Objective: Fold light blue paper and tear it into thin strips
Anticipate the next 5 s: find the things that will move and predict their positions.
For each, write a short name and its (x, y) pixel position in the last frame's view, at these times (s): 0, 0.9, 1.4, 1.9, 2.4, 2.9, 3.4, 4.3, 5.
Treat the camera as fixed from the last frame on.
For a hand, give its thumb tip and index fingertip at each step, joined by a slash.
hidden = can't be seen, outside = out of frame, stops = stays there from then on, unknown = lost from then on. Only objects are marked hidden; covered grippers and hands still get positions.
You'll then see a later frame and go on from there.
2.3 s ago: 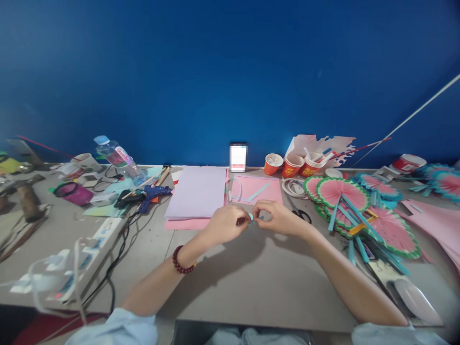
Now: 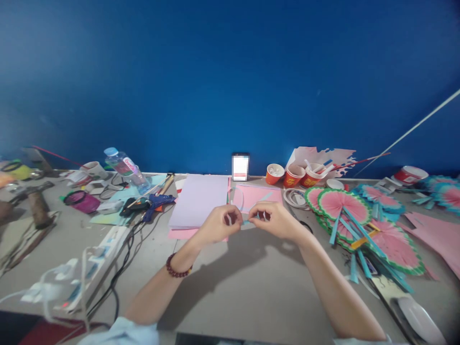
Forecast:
left hand: (237, 225)/(241, 225) (233, 223)/(236, 223) (230, 223)/(232, 225) (220, 220)/(223, 220) (232, 215)/(231, 215) (237, 225)/(240, 227) (235, 223)/(238, 225) (228, 214)/(230, 211) (244, 224)/(246, 228)
right hand: (253, 219)/(250, 222) (265, 209)/(262, 212) (273, 207)/(272, 208) (274, 208)/(274, 210) (262, 216)/(261, 218) (254, 220)/(253, 223) (261, 214)/(258, 216) (271, 207)/(270, 208) (251, 223)/(248, 226)

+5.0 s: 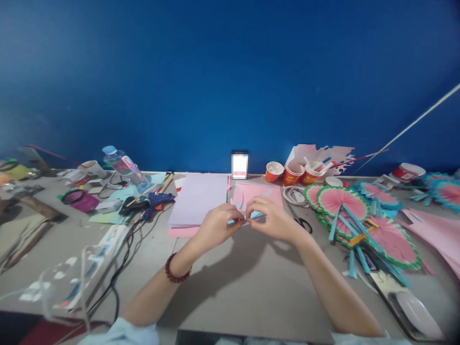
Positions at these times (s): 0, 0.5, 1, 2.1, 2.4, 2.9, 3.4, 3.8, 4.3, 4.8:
light blue paper sheet: (253, 216) (249, 213) (245, 211) (248, 212) (248, 208) (238, 214) (242, 215) (242, 225) (240, 233) (241, 235)
left hand: (243, 220)/(246, 225) (240, 219)/(240, 225) (239, 218)/(240, 223) (239, 218)/(239, 224) (235, 214)/(236, 220) (241, 212)/(241, 217) (248, 219)/(247, 219) (241, 208)/(243, 201) (243, 208)/(242, 213) (240, 208)/(241, 213)
right hand: (251, 219)/(248, 223) (262, 216)/(257, 217) (252, 215)/(249, 217) (262, 216)/(255, 215) (272, 206)/(269, 206) (250, 201)/(248, 197) (244, 208)/(246, 204) (242, 214)/(247, 210) (245, 207)/(245, 208) (245, 207)/(246, 206)

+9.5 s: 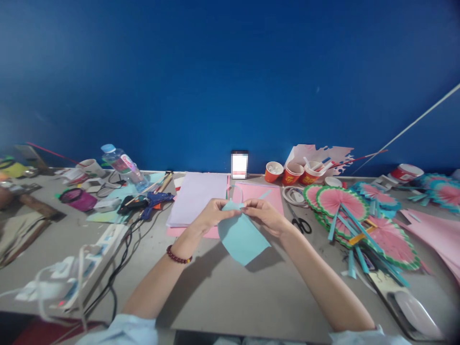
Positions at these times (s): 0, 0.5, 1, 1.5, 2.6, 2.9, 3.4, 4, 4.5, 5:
light blue paper sheet: (242, 236) (243, 235) (240, 234) (240, 233) (238, 231) (238, 231) (237, 228) stops

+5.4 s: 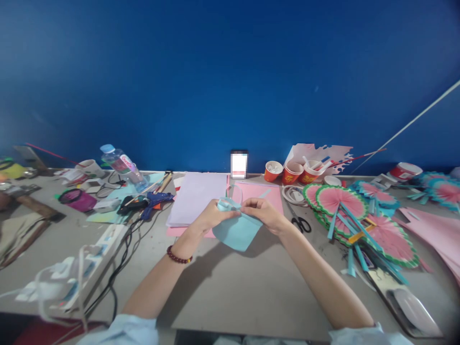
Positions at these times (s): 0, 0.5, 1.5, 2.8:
light blue paper sheet: (236, 226) (235, 225) (230, 205) (216, 191)
thin light blue paper strip: (233, 202) (243, 193) (242, 181) (240, 183)
left hand: (242, 213)/(237, 212) (239, 209)/(236, 210) (212, 186)/(223, 200) (237, 204)/(232, 199)
right hand: (240, 210)/(242, 210) (244, 201)/(244, 206) (252, 196)/(254, 199) (242, 204)/(244, 205)

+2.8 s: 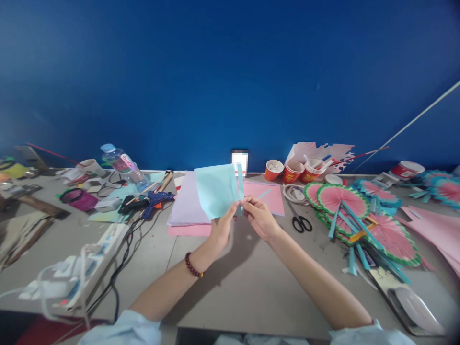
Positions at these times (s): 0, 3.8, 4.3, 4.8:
thin light blue paper strip: (241, 182) (243, 191) stops

